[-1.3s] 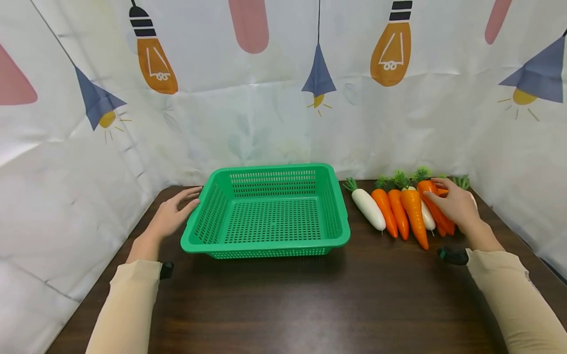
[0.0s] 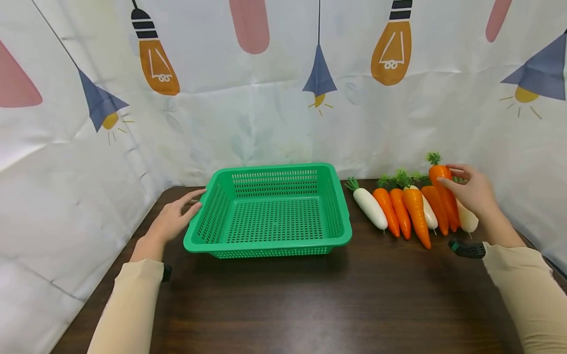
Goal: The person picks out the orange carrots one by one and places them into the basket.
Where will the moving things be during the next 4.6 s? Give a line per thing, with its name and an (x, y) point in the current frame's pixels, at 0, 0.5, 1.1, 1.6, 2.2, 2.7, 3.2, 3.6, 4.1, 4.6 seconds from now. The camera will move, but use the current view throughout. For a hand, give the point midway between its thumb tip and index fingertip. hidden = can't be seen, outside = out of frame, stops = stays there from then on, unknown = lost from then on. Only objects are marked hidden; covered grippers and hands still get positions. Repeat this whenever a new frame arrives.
glossy orange carrot: (445, 194) (435, 188) (400, 172) (362, 172) (320, 171) (286, 173) (267, 177) (254, 182) (252, 197) (246, 211)
right hand: (439, 171) (430, 160) (399, 150) (357, 150) (312, 150) (278, 154) (258, 159) (246, 162) (236, 179) (232, 192)

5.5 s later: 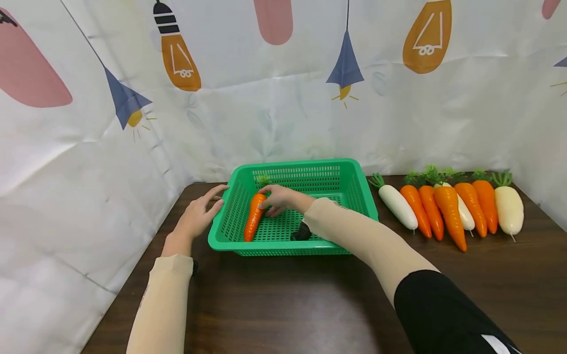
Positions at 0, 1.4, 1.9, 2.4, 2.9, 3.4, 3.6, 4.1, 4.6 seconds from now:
right hand: (248, 201) (252, 195) (266, 189) (297, 180) (341, 182) (384, 181) (401, 182) (431, 185) (440, 193)

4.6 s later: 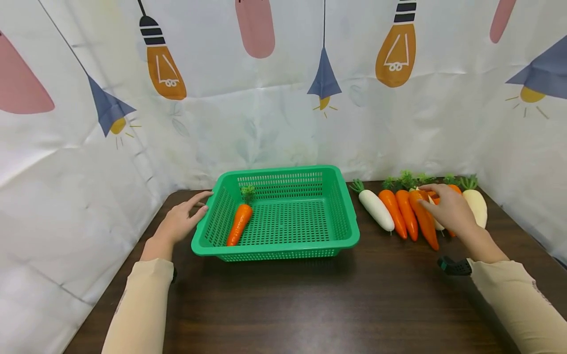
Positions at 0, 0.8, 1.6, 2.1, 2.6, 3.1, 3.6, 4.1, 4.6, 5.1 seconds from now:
light orange carrot: (423, 216) (424, 216) (425, 216) (422, 211) (412, 202) (396, 194) (372, 188) (345, 190) (321, 191) (296, 193)
right hand: (413, 195) (410, 198) (411, 197) (409, 189) (403, 178) (390, 166) (368, 164) (338, 167) (314, 168) (286, 170)

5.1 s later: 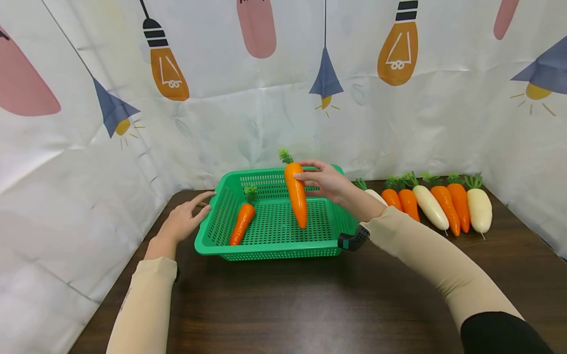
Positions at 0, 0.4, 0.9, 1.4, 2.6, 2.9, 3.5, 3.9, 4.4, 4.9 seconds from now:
light orange carrot: (297, 192) (275, 200) (267, 196) (265, 194) (264, 213) (264, 215) (259, 222) stops
right hand: (287, 170) (265, 177) (258, 174) (253, 173) (251, 196) (253, 201) (256, 209) (256, 205) (258, 193) (279, 183)

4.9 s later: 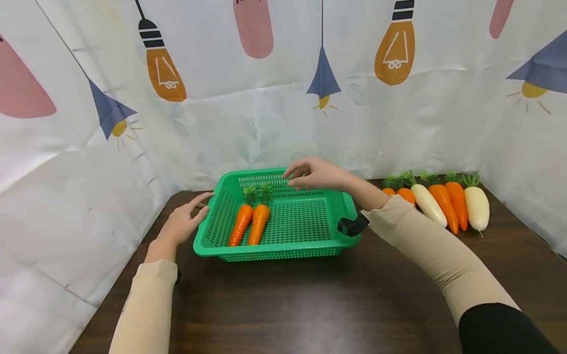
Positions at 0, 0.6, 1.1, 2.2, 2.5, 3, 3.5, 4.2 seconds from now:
deep orange carrot: (389, 193) (389, 193) (389, 193) (389, 193) (389, 193) (394, 211) (395, 211) (399, 207)
right hand: (277, 183) (325, 173) (364, 176) (383, 195) (382, 196) (381, 197) (380, 196) (383, 190)

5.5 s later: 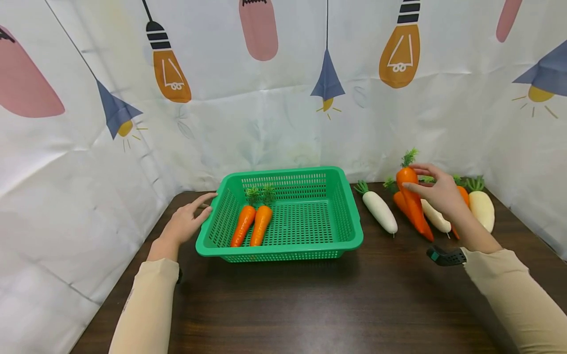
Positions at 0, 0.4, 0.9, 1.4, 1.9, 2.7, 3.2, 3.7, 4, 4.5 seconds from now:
deep orange carrot: (411, 197) (400, 192) (381, 186) (359, 186) (340, 183) (306, 184) (290, 188) (280, 196) (276, 206) (276, 214)
right hand: (402, 173) (392, 165) (371, 159) (351, 161) (331, 160) (296, 163) (279, 168) (268, 175) (261, 187) (261, 196)

